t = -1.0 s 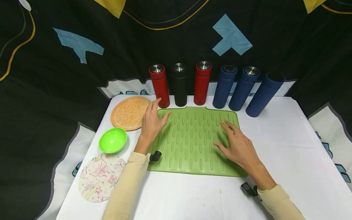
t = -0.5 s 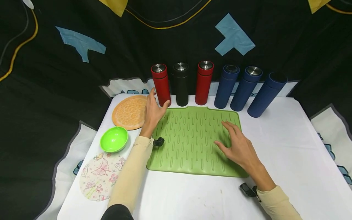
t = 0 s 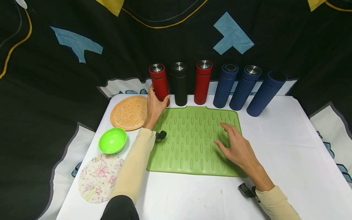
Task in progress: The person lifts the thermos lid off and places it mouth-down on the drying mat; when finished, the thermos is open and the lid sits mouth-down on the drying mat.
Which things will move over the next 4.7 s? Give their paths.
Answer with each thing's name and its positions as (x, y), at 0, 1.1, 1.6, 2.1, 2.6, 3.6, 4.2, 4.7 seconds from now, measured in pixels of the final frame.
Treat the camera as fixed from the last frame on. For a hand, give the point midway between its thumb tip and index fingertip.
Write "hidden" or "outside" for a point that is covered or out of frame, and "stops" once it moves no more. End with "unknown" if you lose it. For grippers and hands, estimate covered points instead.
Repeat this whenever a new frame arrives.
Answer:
red thermos body: (161, 90) (165, 96) (178, 113) (185, 131) (190, 138) (193, 144) stops
red thermos lid with steel top: (157, 70) (162, 74) (182, 93) (196, 116) (210, 124) (215, 131) (214, 132) (214, 134)
left hand: (157, 90) (161, 92) (174, 111) (180, 130) (185, 137) (189, 143) stops
right hand: (213, 132) (213, 131) (213, 126) (207, 119) (201, 124) (204, 129) (204, 130) (205, 133)

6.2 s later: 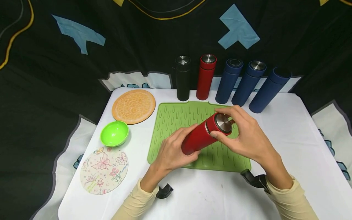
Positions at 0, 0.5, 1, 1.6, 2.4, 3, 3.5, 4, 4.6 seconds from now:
red thermos body: (197, 139) (196, 140) (193, 135) (173, 109) (164, 85) (163, 79) stops
red thermos lid with steel top: (220, 124) (220, 128) (229, 124) (239, 126) (234, 120) (231, 115) stops
left hand: (193, 138) (194, 140) (188, 137) (169, 108) (160, 84) (159, 78) (160, 79) stops
right hand: (210, 123) (212, 127) (222, 124) (231, 126) (226, 119) (224, 114) (225, 115) (229, 118) (231, 120)

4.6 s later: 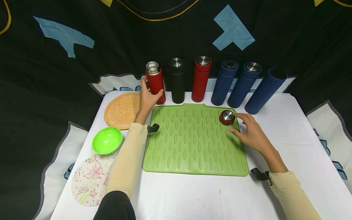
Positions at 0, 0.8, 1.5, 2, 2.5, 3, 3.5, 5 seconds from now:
black thermos body: (178, 86) (178, 86) (178, 86) (178, 86) (178, 87) (179, 92) (181, 113) (189, 143)
black thermos lid with steel top: (177, 64) (177, 64) (177, 64) (177, 65) (180, 66) (182, 69) (184, 90) (210, 129)
left hand: (151, 83) (158, 91) (171, 86) (172, 82) (174, 83) (175, 88) (176, 108) (187, 140)
right hand: (227, 122) (228, 121) (227, 123) (225, 124) (224, 124) (220, 122) (216, 120) (203, 126)

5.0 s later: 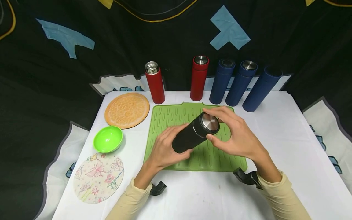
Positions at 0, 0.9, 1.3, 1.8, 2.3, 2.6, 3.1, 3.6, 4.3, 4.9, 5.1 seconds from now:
black thermos body: (188, 137) (189, 141) (190, 141) (190, 140) (190, 142) (191, 142) (189, 142) (191, 146) (182, 129) (175, 118) (174, 114)
black thermos lid with steel top: (207, 124) (211, 129) (214, 128) (213, 126) (214, 129) (216, 128) (214, 130) (216, 132) (221, 124) (216, 123) (213, 120)
left hand: (186, 137) (188, 140) (188, 139) (188, 139) (189, 141) (189, 140) (189, 142) (188, 146) (176, 133) (170, 119) (169, 115)
right hand: (201, 123) (203, 128) (204, 127) (205, 126) (205, 128) (206, 128) (206, 130) (210, 131) (214, 124) (208, 122) (205, 120)

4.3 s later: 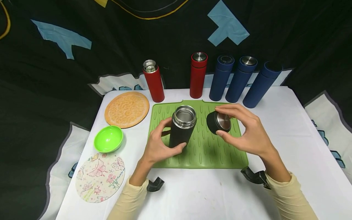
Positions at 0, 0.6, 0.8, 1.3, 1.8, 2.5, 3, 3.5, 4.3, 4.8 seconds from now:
black thermos body: (181, 127) (174, 116) (173, 112) (170, 104) (173, 91) (177, 81) (175, 77) stops
black thermos lid with steel top: (219, 122) (215, 120) (212, 118) (206, 113) stops
left hand: (176, 132) (169, 118) (168, 114) (167, 105) (169, 92) (172, 81) (171, 78) (170, 79) (187, 85) (192, 79)
right hand: (213, 122) (207, 120) (204, 117) (198, 112) (197, 112) (208, 119) (213, 125) (211, 124) (215, 121) (217, 121)

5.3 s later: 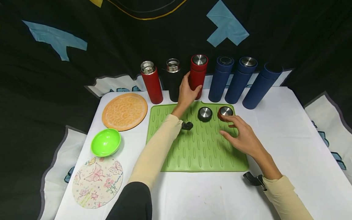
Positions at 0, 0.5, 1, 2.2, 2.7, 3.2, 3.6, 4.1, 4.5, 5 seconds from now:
red thermos body: (197, 82) (195, 85) (188, 96) (194, 133) (194, 138) (195, 137) (195, 138) stops
red thermos lid with steel top: (199, 62) (197, 66) (190, 75) (216, 120) (216, 125) (216, 123) (218, 125) (219, 127) stops
left hand: (191, 79) (190, 82) (184, 92) (193, 131) (193, 137) (194, 137) (194, 138) stops
right hand: (217, 124) (218, 124) (217, 120) (209, 118) (210, 122) (210, 122) (211, 123) (212, 126) stops

